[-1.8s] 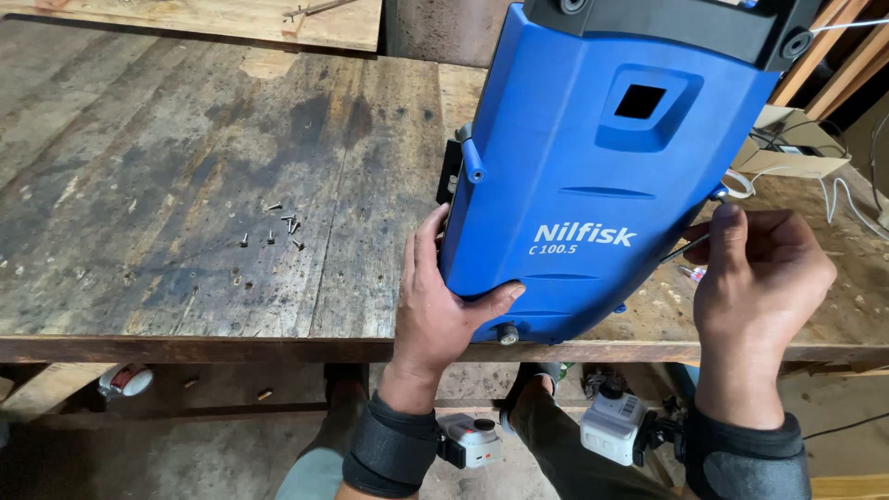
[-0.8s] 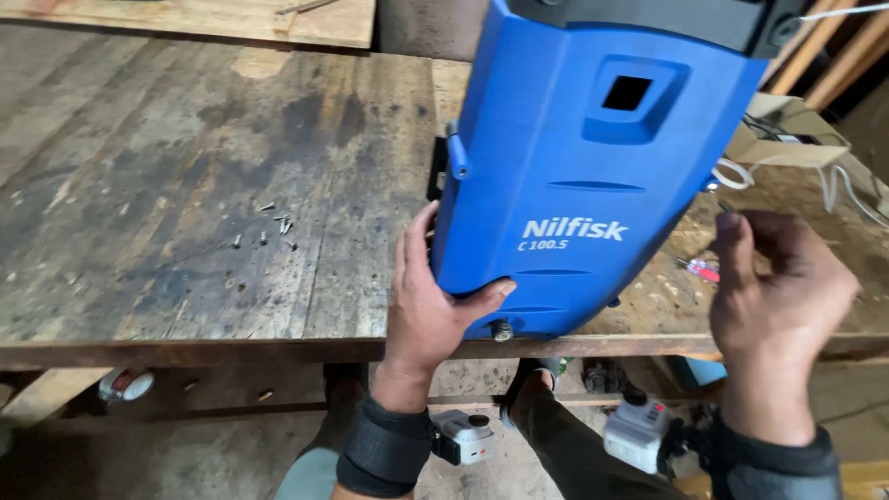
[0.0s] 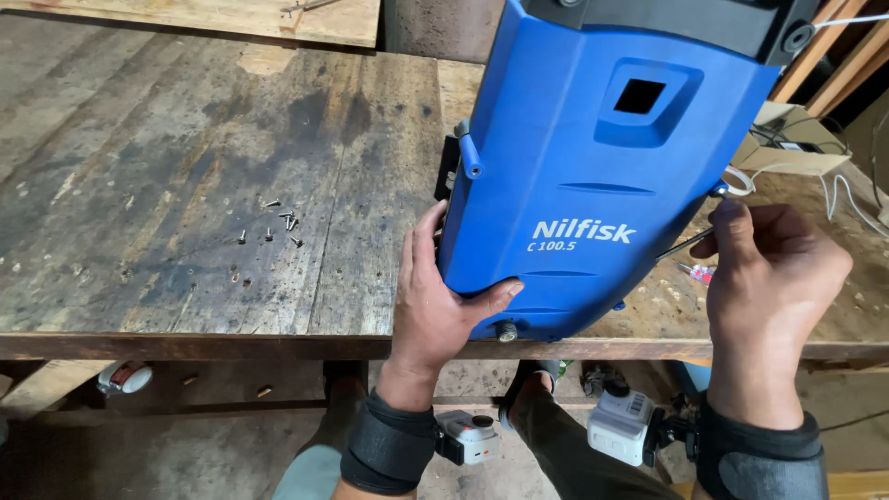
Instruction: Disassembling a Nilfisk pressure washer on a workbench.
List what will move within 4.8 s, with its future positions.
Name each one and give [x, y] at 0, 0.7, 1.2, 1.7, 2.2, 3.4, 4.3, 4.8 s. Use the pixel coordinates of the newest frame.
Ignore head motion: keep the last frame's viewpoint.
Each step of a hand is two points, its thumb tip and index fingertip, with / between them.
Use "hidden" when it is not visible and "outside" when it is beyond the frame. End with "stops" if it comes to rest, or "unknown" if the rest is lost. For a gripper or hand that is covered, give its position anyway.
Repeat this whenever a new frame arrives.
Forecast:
L-shaped metal hex key: [692, 240] [727, 211] [751, 224] [701, 247] [706, 249] [716, 245] [713, 242] [703, 243]
right hand: [731, 197]/[718, 219] [723, 216]/[734, 227] [757, 210]/[759, 219] [732, 207]/[733, 223] [741, 204]/[730, 222] [732, 205]/[736, 220] [745, 202]/[736, 216] [740, 202]/[720, 216]

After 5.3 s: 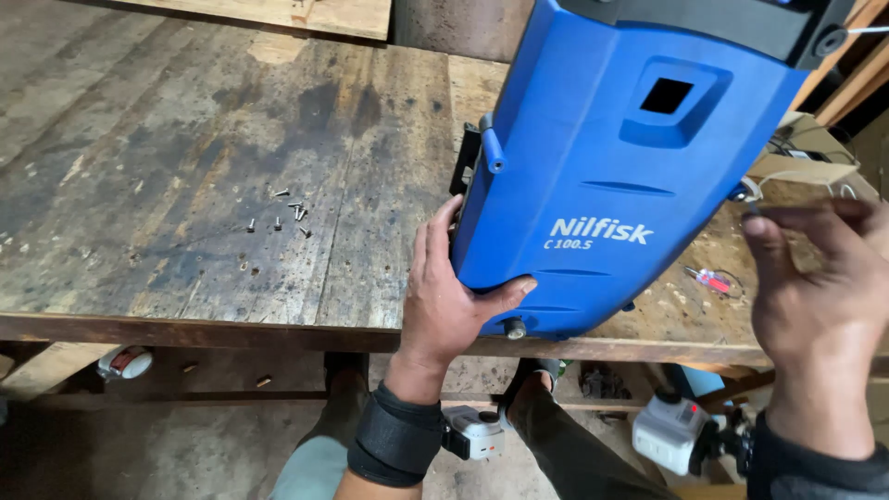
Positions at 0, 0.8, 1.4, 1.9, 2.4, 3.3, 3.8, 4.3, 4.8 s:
L-shaped metal hex key: [753, 214] [717, 248] [729, 248] [748, 207] [758, 252] [750, 222] [783, 221] [724, 249] [711, 246]
right hand: [746, 218]/[769, 220] [751, 201]/[742, 219] [745, 210]/[738, 225] [760, 217]/[761, 220] [772, 222]/[763, 224] [749, 219]/[739, 223] [772, 240]/[772, 230] [751, 204]/[758, 218] [745, 206]/[743, 217]

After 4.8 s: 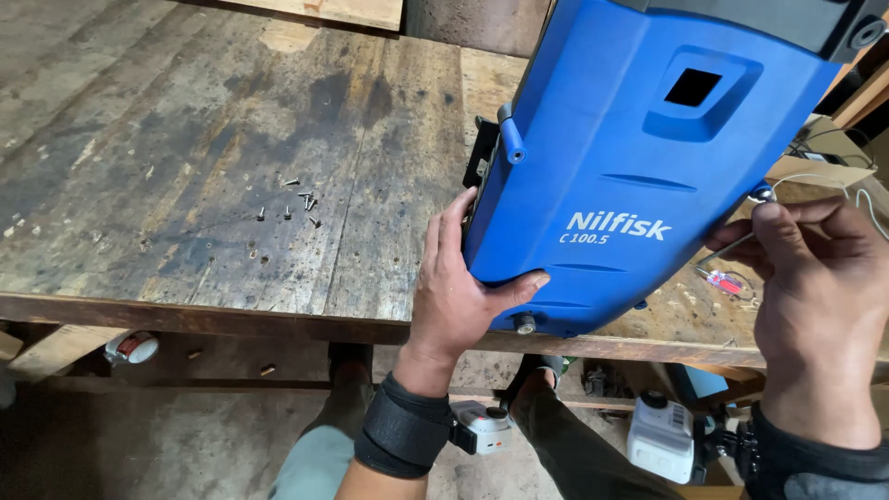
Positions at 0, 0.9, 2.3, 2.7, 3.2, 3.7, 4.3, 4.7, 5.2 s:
L-shaped metal hex key: [733, 244] [744, 254] [753, 253] [736, 237] [776, 210] [785, 213] [768, 261] [741, 243] [743, 245]
right hand: [770, 203]/[768, 215] [774, 199]/[780, 214] [784, 206]/[776, 233] [778, 200]/[746, 225] [772, 213]/[781, 209] [796, 231]/[799, 225] [797, 223]/[794, 235] [789, 209]/[776, 226] [776, 203]/[769, 214]

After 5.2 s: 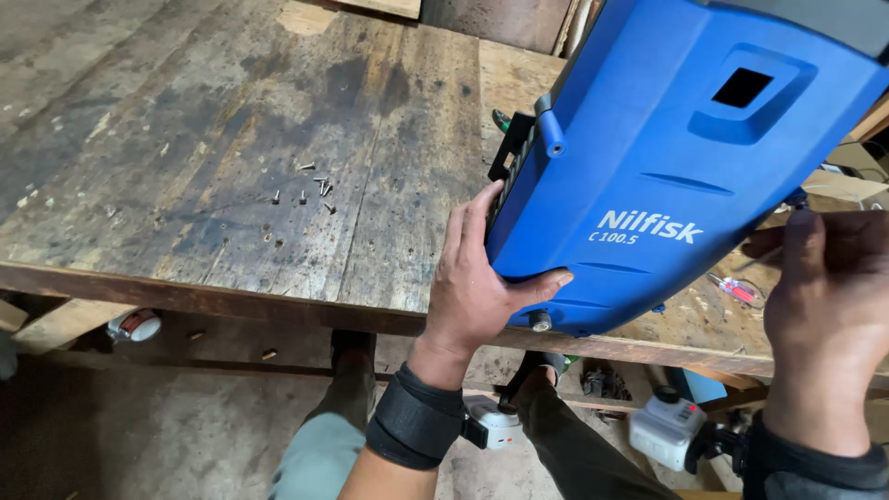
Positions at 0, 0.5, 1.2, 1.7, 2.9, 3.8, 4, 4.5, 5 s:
L-shaped metal hex key: [771, 253] [850, 227] [771, 253] [764, 249] [765, 251] [815, 219] [861, 220] [768, 256] [771, 255]
right hand: [809, 211]/[800, 222] [848, 247]/[844, 254] [817, 221]/[800, 242] [811, 213]/[788, 229] [817, 223]/[797, 242] [824, 247]/[825, 253] [826, 245]/[823, 253] [816, 225]/[795, 245] [823, 225]/[798, 254]

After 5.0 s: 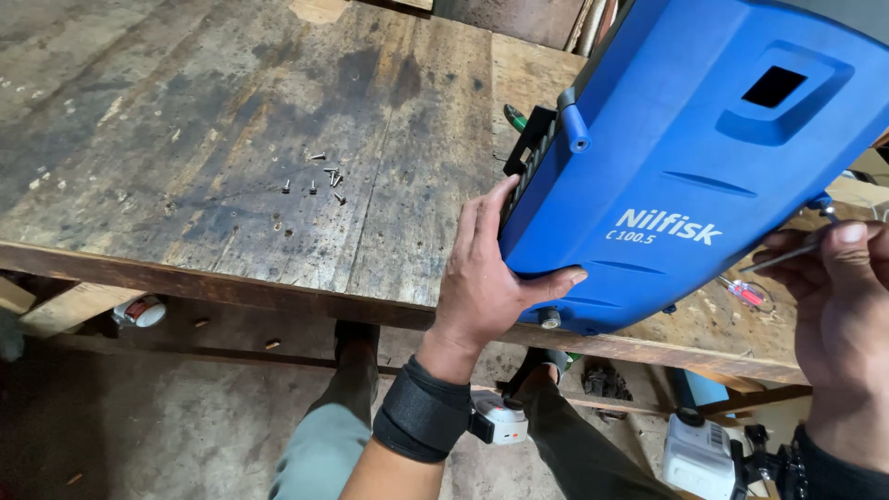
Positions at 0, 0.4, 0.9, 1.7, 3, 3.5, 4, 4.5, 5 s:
L-shaped metal hex key: [792, 254] [830, 218] [805, 260] [793, 255] [802, 257] [831, 223] [866, 236] [808, 269] [791, 252]
right hand: [849, 224]/[821, 253] [839, 228]/[827, 238] [845, 236]/[820, 247] [847, 229]/[806, 245] [855, 223]/[826, 245] [843, 227]/[814, 249] [869, 250]/[840, 266] [857, 235]/[819, 245] [837, 228]/[795, 242]

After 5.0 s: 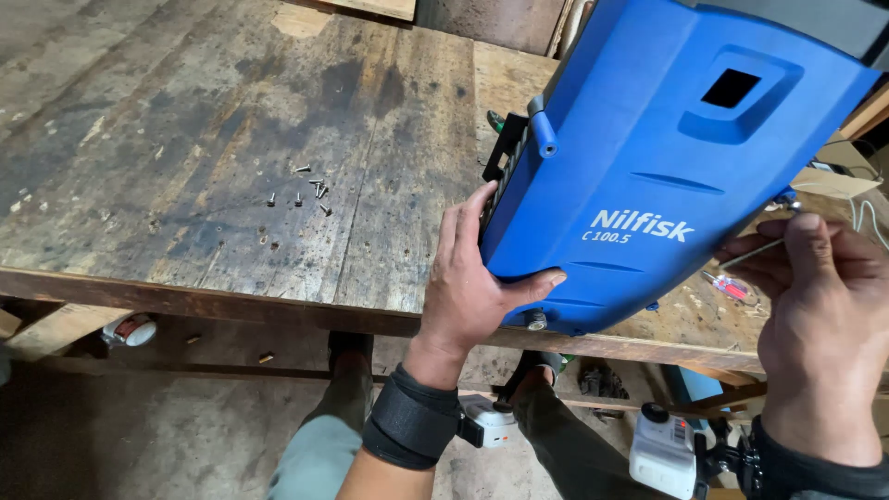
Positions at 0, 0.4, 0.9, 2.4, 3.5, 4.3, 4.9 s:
L-shaped metal hex key: [767, 246] [799, 216] [776, 256] [820, 231] [767, 241] [791, 210] [835, 223]
right hand: [808, 221]/[770, 237] [801, 226]/[800, 239] [825, 216]/[785, 232] [830, 234]/[800, 248] [834, 232]/[785, 253] [789, 225]/[808, 216] [841, 228]/[809, 233]

